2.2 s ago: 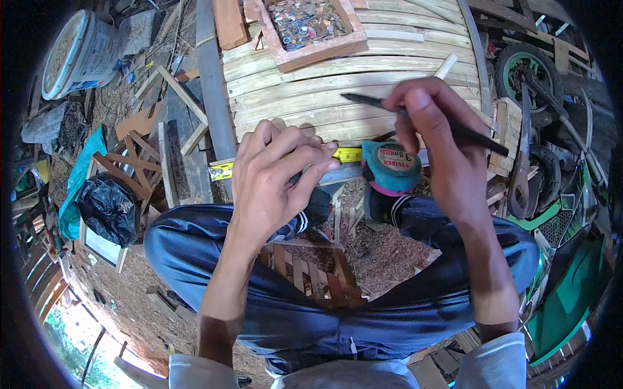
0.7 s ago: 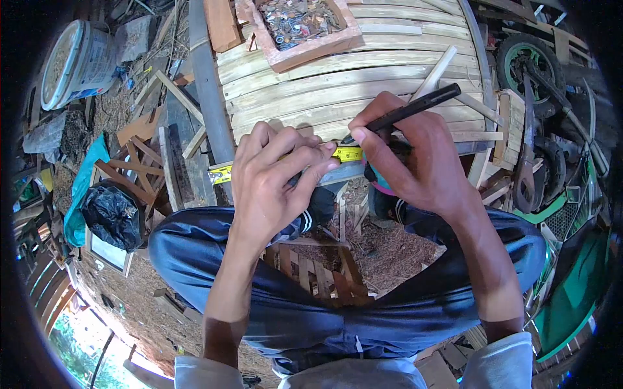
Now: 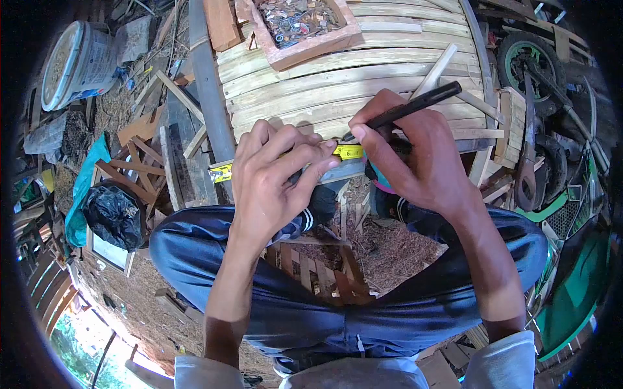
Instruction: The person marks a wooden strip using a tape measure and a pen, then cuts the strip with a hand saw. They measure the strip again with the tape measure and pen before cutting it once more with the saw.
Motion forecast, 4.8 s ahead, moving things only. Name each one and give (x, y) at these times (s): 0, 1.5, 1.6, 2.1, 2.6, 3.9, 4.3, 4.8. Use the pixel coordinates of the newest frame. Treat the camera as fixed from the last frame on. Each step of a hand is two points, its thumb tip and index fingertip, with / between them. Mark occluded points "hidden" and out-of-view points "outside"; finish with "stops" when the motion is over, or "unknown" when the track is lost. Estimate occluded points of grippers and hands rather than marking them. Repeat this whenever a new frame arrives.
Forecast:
teal and pink tape measure: (380, 176) (378, 177) (378, 177) (378, 178) (377, 179) (305, 55) (202, 108) (224, 124)
black pen: (401, 111) (399, 112) (402, 116) (401, 115) (394, 180) (416, 129) (255, 113) (230, 42)
long thin wooden strip: (339, 141) (337, 141) (338, 141) (337, 141) (345, 140) (391, 125) stops
left hand: (331, 165)/(325, 153) (331, 164)/(323, 153) (331, 164)/(323, 153) (329, 163)/(322, 154) (328, 161)/(322, 154) (220, 39)/outside (182, 91)/(167, 80) (232, 136)/(197, 109)
right hand: (359, 134)/(368, 127) (361, 135)/(362, 130) (360, 134)/(362, 129) (363, 135)/(364, 131) (370, 155)/(367, 136) unknown

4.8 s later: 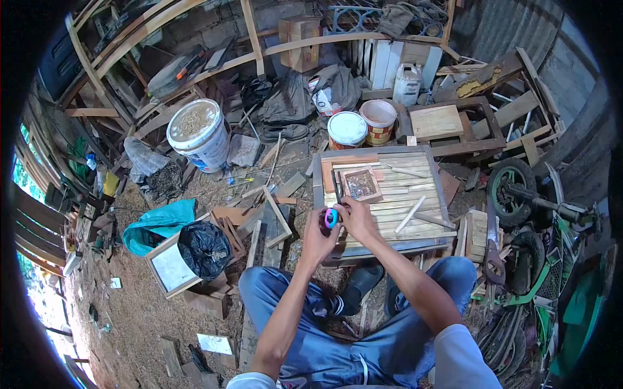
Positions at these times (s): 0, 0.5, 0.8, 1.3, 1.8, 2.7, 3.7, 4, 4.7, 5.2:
teal and pink tape measure: (329, 219) (329, 202) stops
black pen: (337, 191) (338, 188) (347, 207) stops
long thin wooden strip: (394, 237) (394, 237) (396, 240) (407, 233) (440, 221) (401, 200) (400, 219) (406, 234) (421, 231) (422, 222)
hand saw with wooden handle: (493, 243) (493, 243) (493, 243) (493, 243) (492, 246) (486, 222) (457, 234) (487, 238) (518, 245) (459, 244)
left hand: (336, 220)/(327, 208) (322, 205)/(318, 198) (341, 233)/(339, 224) (369, 245)/(372, 239) (427, 239)/(428, 228) (391, 214)/(389, 205) (433, 247)/(439, 237) (420, 251)/(420, 244) (441, 240)/(440, 233) (443, 229)/(448, 216)
right hand: (336, 206)/(342, 203) (341, 210)/(346, 206) (382, 208)/(380, 204) (479, 254)/(479, 248) (480, 268)/(489, 265) (480, 251)/(476, 252) (461, 275)/(467, 273) (484, 262)/(490, 258) (507, 277)/(498, 281) (459, 274)/(452, 289)

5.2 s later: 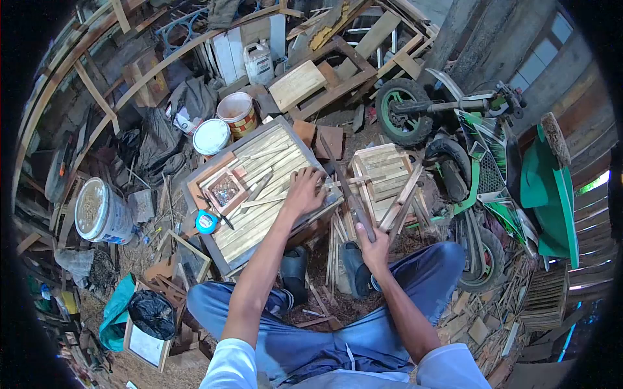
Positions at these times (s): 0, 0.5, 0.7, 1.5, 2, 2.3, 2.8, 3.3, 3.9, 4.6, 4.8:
hand saw with wooden handle: (349, 194) (344, 190) (344, 191) (343, 196) (345, 195) (351, 213) (353, 216) (352, 214) (347, 191) (354, 212) (349, 198)
left hand: (323, 190)/(323, 175) (333, 184)/(320, 157) stops
right hand: (360, 226)/(364, 241) (352, 225)/(355, 242) (352, 225)/(356, 242) (347, 231)/(352, 245) (346, 225)/(352, 241) (356, 250)/(358, 262) (359, 255)/(361, 271) (356, 257)/(357, 269) (346, 217)/(348, 232) (359, 256)/(357, 258) (349, 233)/(350, 244)

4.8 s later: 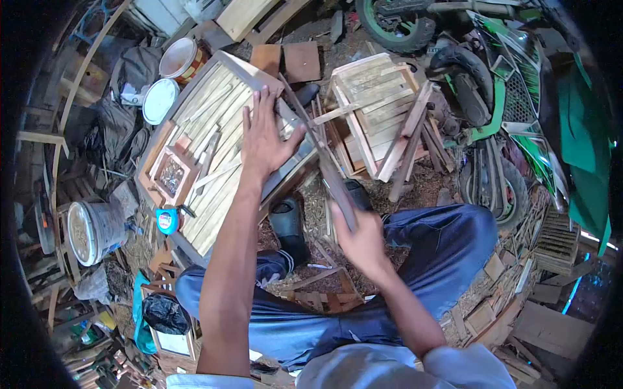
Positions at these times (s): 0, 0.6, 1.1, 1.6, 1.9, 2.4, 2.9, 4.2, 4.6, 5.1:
long thin wooden strip: (276, 140) (270, 140) (267, 140) (261, 141) (265, 141) stops
hand saw with wooden handle: (323, 160) (315, 149) (342, 186) (342, 189) (317, 146) (319, 156) (331, 175) (311, 135) (307, 126) (325, 158)
left hand: (301, 128)/(271, 93) (296, 119)/(264, 91) (279, 111)/(260, 91) (278, 108)/(259, 88) (279, 111)/(260, 90) (281, 110)/(263, 90) (281, 109)/(263, 90) (278, 110)/(262, 93) (275, 100)/(260, 86) (277, 92)/(248, 78)
right hand: (333, 208)/(338, 219) (329, 190)/(340, 210) (362, 236)/(372, 256) (349, 237)/(354, 249) (319, 173)/(333, 190) (331, 192)/(342, 210) (350, 230)/(353, 232) (313, 160)/(329, 185) (312, 161)/(328, 184) (337, 208)/(349, 233)

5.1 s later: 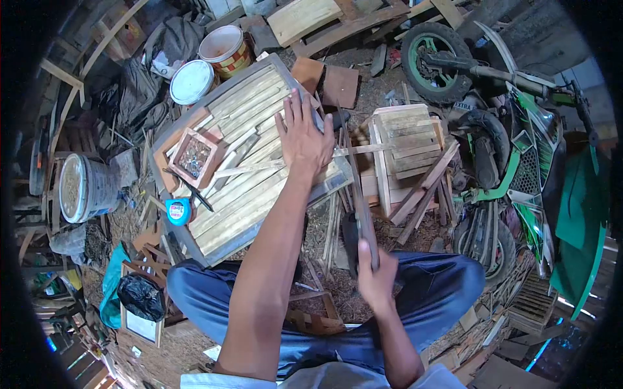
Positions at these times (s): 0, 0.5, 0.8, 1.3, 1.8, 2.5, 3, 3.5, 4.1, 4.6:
long thin wooden strip: (303, 158) (302, 158) (307, 156) (316, 161) (309, 160) (314, 158) (299, 160) (298, 159) (305, 158) (305, 155)
hand saw with wooden handle: (358, 194) (365, 225) (358, 197) (360, 190) (359, 186) (346, 167) (351, 188) (357, 212) stops
left hand: (327, 117)/(301, 93) (325, 116)/(296, 91) (325, 120)/(297, 93) (330, 124)/(303, 97) (327, 118)/(304, 97) (318, 116)/(307, 99) stops
right hand: (360, 243)/(363, 267) (365, 275)/(366, 295) (357, 230)/(361, 254) (361, 228)/(357, 249) (359, 223)/(359, 242) (353, 213)/(356, 231) (357, 235)/(364, 260) (362, 254)/(364, 272) (362, 261)/(365, 278) (366, 257)/(366, 275)

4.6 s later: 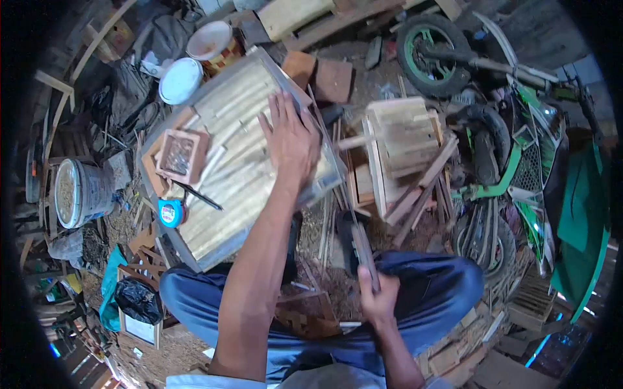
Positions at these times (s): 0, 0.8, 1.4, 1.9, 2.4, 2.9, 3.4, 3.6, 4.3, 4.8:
hand saw with wooden handle: (353, 216) (340, 169) (348, 217) (357, 222) (357, 213) (349, 191) (353, 204) (347, 187) (349, 186) (347, 181)
right hand: (359, 263)/(359, 280) (341, 205)/(345, 225) (355, 276)/(356, 293) (365, 281)/(365, 291) (366, 271)/(373, 298) (356, 234)/(362, 256) (360, 255)/(362, 276) (356, 234)/(360, 261) (356, 219)/(355, 239) (355, 220)/(358, 247)

